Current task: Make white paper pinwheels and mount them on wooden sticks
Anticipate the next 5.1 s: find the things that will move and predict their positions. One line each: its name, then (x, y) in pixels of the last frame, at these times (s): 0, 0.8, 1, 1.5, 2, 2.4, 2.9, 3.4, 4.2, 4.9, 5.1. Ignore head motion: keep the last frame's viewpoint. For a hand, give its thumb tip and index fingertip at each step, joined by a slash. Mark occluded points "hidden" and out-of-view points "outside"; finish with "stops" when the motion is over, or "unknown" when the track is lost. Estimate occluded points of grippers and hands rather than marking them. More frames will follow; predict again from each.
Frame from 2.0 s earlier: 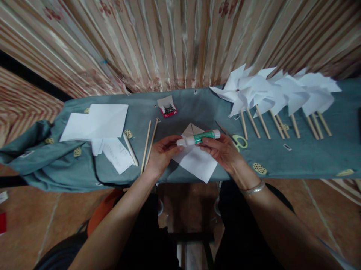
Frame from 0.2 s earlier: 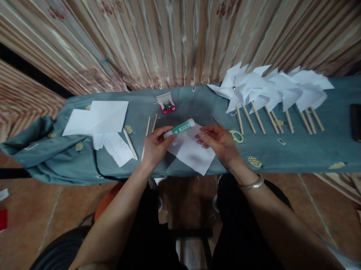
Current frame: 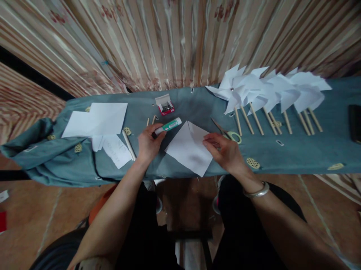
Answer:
left hand: (165, 132)/(163, 126) (191, 170)/(194, 159) (193, 169)/(196, 160) (198, 170)/(202, 168) (196, 168)/(198, 155) (195, 170)/(198, 165) (195, 168)/(199, 163) (195, 168)/(198, 164) (195, 169)/(196, 166) (188, 166)/(192, 162) (181, 157)/(187, 153)
right hand: (203, 143)/(203, 140) (213, 166)/(202, 158) (215, 169)/(204, 160) (207, 180)/(204, 164) (201, 162)/(201, 163) (202, 161)/(202, 164) (202, 159)/(203, 162) (206, 158)/(200, 157) (195, 162)/(186, 153) (217, 148)/(208, 137) (226, 149)/(219, 140)

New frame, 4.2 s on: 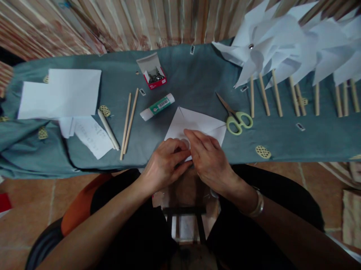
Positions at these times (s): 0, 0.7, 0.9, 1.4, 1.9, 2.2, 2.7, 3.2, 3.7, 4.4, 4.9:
white paper square with diagonal cuts: (192, 136) (191, 133) (190, 131) (191, 132) (192, 134) (191, 133) (204, 138) stops
left hand: (191, 161)/(192, 157) (183, 156)/(188, 152) (174, 146)/(181, 141) (198, 160)/(201, 151) (188, 155)/(189, 141) (200, 159)/(203, 152) (200, 164)/(203, 159) (199, 166)/(205, 160) stops
right hand: (191, 152)/(180, 140) (220, 134)/(209, 120) (231, 135)/(222, 124) (230, 147)/(216, 132) (235, 149)/(222, 136) (230, 151)/(216, 138) (235, 160)/(223, 140) (217, 157)/(215, 158) (210, 151)/(209, 146) (210, 151)/(207, 146) (209, 152)/(202, 143)

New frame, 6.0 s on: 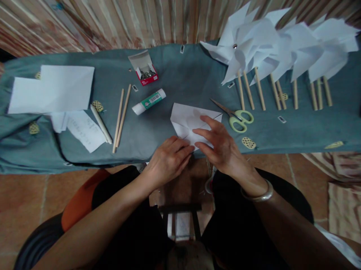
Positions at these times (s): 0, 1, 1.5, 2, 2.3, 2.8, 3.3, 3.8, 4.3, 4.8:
left hand: (191, 155)/(195, 149) (190, 154)/(193, 148) (184, 148)/(188, 144) (189, 150)/(191, 141) (192, 150)/(193, 146) (181, 152)/(186, 148) (185, 155)/(190, 148) (189, 157)/(194, 148) (190, 156)/(199, 144) (192, 155)/(196, 148)
right hand: (197, 143)/(189, 130) (201, 144)/(188, 136) (210, 128)/(207, 111) (212, 133)/(205, 126) (217, 136)/(205, 128) (210, 153)/(204, 143) (201, 139)/(203, 140) (207, 141)/(199, 139) (200, 139)/(201, 141) (200, 136)/(199, 140)

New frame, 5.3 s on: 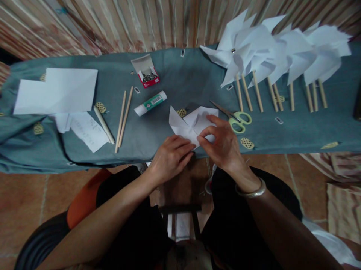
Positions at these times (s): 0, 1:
right hand: (200, 137)/(200, 140) (198, 137)/(190, 134)

